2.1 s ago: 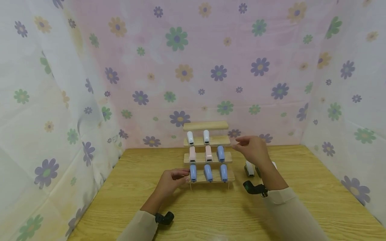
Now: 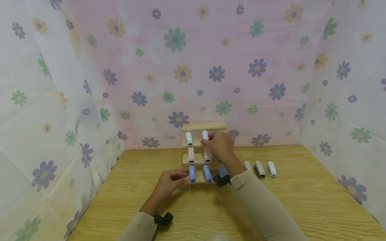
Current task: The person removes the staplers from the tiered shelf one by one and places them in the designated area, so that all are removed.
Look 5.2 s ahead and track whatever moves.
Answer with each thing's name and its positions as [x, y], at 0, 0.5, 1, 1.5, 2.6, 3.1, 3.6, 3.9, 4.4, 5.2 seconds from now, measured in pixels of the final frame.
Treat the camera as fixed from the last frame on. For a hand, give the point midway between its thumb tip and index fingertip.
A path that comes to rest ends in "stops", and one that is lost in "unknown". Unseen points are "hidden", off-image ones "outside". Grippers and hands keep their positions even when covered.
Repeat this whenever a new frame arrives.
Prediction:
white mini stapler: [205, 137] [205, 137] [207, 137] [212, 139] [242, 146] [258, 153] [272, 158] [277, 160] [282, 165] [282, 168]
right hand: [207, 143] [208, 140] [210, 140] [216, 142] [248, 149] [264, 157] [277, 162] [282, 164] [288, 169] [288, 173]

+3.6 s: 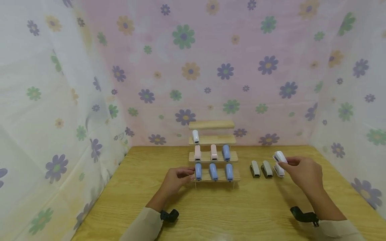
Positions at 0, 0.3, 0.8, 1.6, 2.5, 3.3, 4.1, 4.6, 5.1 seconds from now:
white mini stapler: [280, 158] [286, 160] [291, 166] [291, 169] stops
right hand: [285, 162] [291, 165] [297, 170] [297, 174] [298, 174] [298, 172] [290, 163] [275, 153] [257, 146]

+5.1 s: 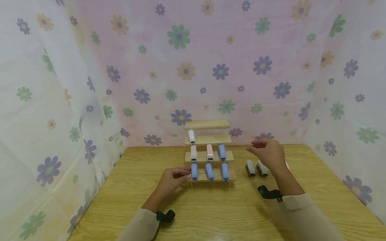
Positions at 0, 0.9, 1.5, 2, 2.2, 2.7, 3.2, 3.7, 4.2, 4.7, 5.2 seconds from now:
white mini stapler: [192, 137] [192, 137] [192, 137] [192, 137] [192, 136] [191, 136] [191, 136] [194, 136] [202, 140] [213, 144] [226, 150]
right hand: [253, 145] [226, 138] [209, 136] [199, 136] [195, 137] [193, 141] [193, 138] [196, 137] [204, 141] [216, 146] [229, 152]

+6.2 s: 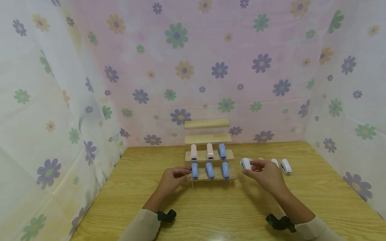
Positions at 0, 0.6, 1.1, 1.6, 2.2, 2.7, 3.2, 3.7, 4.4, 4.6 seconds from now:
white mini stapler: [246, 165] [247, 175] [248, 177] stops
right hand: [249, 167] [252, 179] [251, 182] [252, 182] [251, 182] [252, 182] [252, 179] [249, 169] [237, 156] [235, 152]

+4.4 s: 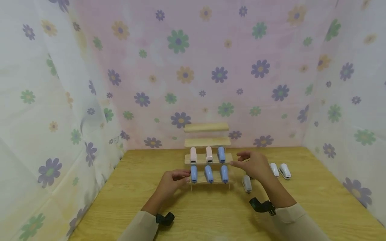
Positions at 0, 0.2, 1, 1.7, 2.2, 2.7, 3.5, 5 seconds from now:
blue mini stapler: [221, 155] [221, 155] [221, 154] [221, 154] [221, 154] [221, 154] [223, 155] [236, 160]
right hand: [236, 159] [234, 156] [228, 156] [226, 157] [228, 157] [225, 159] [226, 158] [242, 165]

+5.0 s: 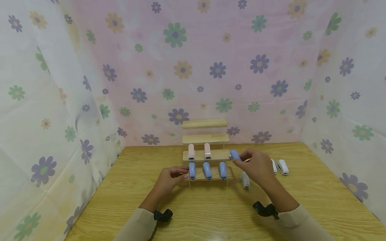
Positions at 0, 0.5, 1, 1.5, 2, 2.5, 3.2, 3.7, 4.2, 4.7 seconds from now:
blue mini stapler: [235, 156] [243, 162] [251, 168] [257, 173] [257, 178] stops
right hand: [240, 161] [248, 166] [256, 173] [262, 177] [261, 181] [262, 183] [262, 182] [262, 182] [262, 180] [259, 173]

